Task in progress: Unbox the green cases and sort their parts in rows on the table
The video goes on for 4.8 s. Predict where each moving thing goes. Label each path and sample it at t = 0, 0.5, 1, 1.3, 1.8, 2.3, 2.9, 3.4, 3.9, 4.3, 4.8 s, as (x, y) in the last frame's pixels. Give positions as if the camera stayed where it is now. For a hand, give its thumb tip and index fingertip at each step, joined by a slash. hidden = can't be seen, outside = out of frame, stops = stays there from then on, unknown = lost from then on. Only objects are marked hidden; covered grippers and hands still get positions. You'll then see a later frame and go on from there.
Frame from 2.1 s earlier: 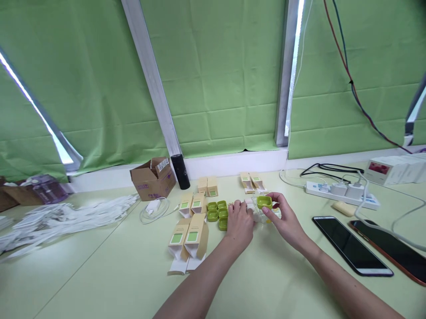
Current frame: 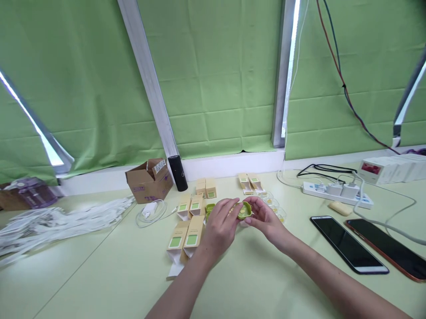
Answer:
green case shell: (244, 210) (233, 207) (240, 211) (240, 212) (241, 212) (241, 212) (240, 215) (240, 217) (243, 214) (242, 215) (239, 215)
small yellow ring clip: (232, 209) (239, 213) (233, 210) (232, 210) (233, 211) (234, 212) (232, 215) (232, 220) (242, 214) (241, 216) (238, 216)
left hand: (236, 216)/(245, 205) (231, 213)/(229, 210) (238, 214)/(238, 227) (238, 213)/(235, 222) (233, 218)/(232, 209) (233, 216)/(235, 211) (234, 218)/(235, 217) (238, 220)/(234, 223) (236, 221)/(231, 200) (233, 216)/(238, 210) (238, 222)/(239, 205)
right hand: (244, 216)/(245, 203) (235, 224)/(237, 201) (240, 220)/(241, 205) (239, 220)/(242, 205) (239, 220)/(241, 207) (240, 220)/(240, 205) (241, 224)/(237, 207) (242, 225)/(236, 209) (247, 221)/(243, 202) (244, 224)/(242, 208) (244, 222)/(242, 213)

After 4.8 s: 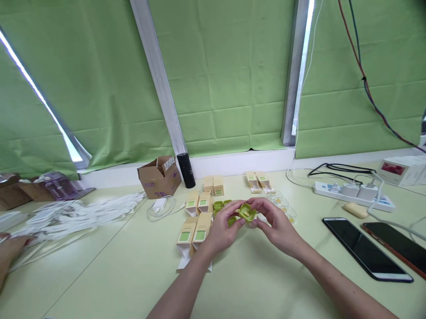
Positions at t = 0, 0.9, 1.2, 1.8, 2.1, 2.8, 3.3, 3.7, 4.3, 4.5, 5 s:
green case shell: (247, 212) (248, 216) (248, 214) (249, 214) (248, 214) (231, 203) (222, 195) (222, 196) (223, 194) (223, 196) (216, 195)
left hand: (247, 219)/(247, 202) (248, 223)/(251, 207) (246, 223)/(249, 207) (245, 221)/(245, 210) (244, 221)/(245, 209) (231, 209)/(225, 197) (224, 203)/(216, 193) (224, 203)/(217, 195) (222, 199)/(219, 199) (220, 197)/(221, 200) (212, 197)/(216, 198)
right hand: (252, 219)/(251, 211) (258, 213)/(251, 216) (259, 214)/(253, 218) (261, 216)/(254, 221) (261, 217)/(253, 221) (258, 211)/(255, 213) (241, 211)/(239, 215) (240, 212)/(239, 214) (248, 239)/(248, 242) (245, 250)/(248, 256) (246, 246)/(249, 255)

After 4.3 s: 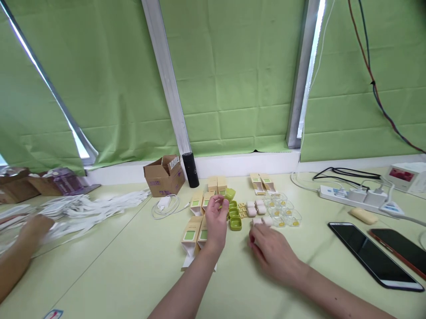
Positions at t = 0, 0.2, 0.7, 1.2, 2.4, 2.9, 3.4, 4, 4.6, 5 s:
green case shell: (229, 194) (229, 196) (222, 195) (226, 199) (225, 225) stops
left hand: (228, 199)/(225, 199) (226, 197)/(227, 200) (218, 197)/(222, 198) (222, 204)/(226, 206) (217, 226)/(222, 235) (216, 226)/(221, 232) (217, 226)/(221, 231) (211, 228)/(215, 222) (218, 199)/(219, 195) (215, 193)/(219, 180)
right hand: (254, 240)/(253, 243) (250, 250)/(253, 257) (251, 247)/(254, 256) (252, 246)/(253, 254) (252, 247)/(251, 252) (248, 243)/(243, 238) (248, 243)/(242, 235) (250, 244)/(246, 243) (250, 245)/(248, 247) (251, 245)/(250, 248)

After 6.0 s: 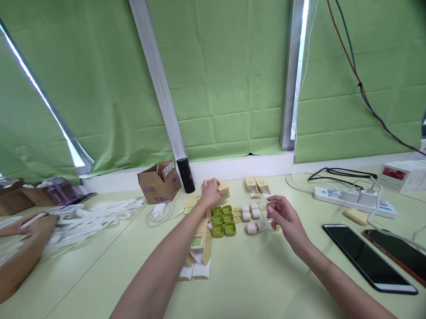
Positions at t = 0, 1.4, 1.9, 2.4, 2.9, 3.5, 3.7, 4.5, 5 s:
small tan carton with green label: (223, 191) (247, 240) (247, 241) (246, 241) (245, 233) (240, 229) stops
left hand: (222, 193)/(220, 186) (241, 243)/(241, 228) (231, 244)/(239, 227) (257, 258)/(238, 228) (244, 245)/(239, 230) (238, 238)/(242, 232) (239, 239)/(242, 232) (240, 239)/(242, 230) (240, 239)/(241, 226)
right hand: (267, 206)/(269, 202) (260, 241)/(253, 224) (258, 228)/(258, 217) (262, 218)/(263, 208) (257, 222)/(255, 210) (254, 242)/(252, 218) (254, 244)/(251, 221) (252, 241)/(250, 220) (253, 236)/(253, 219)

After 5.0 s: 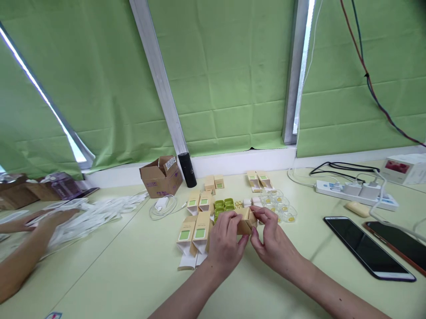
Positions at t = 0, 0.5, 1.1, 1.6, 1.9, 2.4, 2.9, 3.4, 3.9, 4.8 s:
small tan carton with green label: (245, 221) (244, 219) (241, 220) (242, 219) (245, 222) (242, 219) (240, 216) (235, 212) (227, 206) (226, 203)
green case shell: hidden hidden (241, 216) (244, 217) (248, 216) (257, 213) (257, 237) (264, 224) (261, 250) (251, 235)
clear plastic case half: hidden hidden hidden hidden hidden hidden hidden (250, 208) (248, 241) (250, 249)
left hand: (242, 230)/(243, 218) (242, 229)/(241, 215) (241, 227)/(238, 206) (241, 229)/(240, 207) (242, 229)/(247, 210) (239, 227)/(241, 207) (236, 223)/(241, 207) (227, 219)/(235, 201) (224, 215)/(224, 196) (227, 211)/(217, 192)
right hand: (255, 227)/(255, 211) (268, 221)/(253, 209) (260, 222)/(248, 210) (254, 219)/(252, 220) (252, 220)/(253, 226) (262, 207)/(263, 211) (254, 221)/(261, 226) (259, 212)/(264, 219) (260, 241)/(260, 245) (250, 225)/(246, 230)

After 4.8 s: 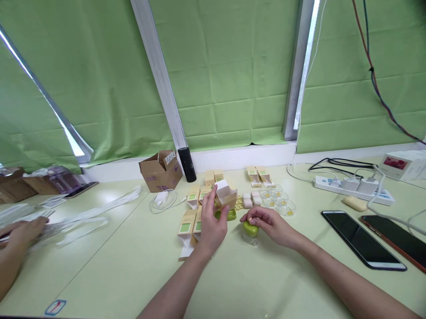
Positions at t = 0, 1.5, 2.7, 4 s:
small tan carton with green label: (226, 197) (250, 199) (246, 204) (247, 199)
left hand: (227, 205)/(217, 186) (233, 207)/(235, 196) (242, 218)/(238, 201) (241, 213)/(236, 201)
right hand: (249, 218)/(246, 223) (254, 204)/(248, 202) (251, 207)/(250, 205) (253, 207)/(246, 207)

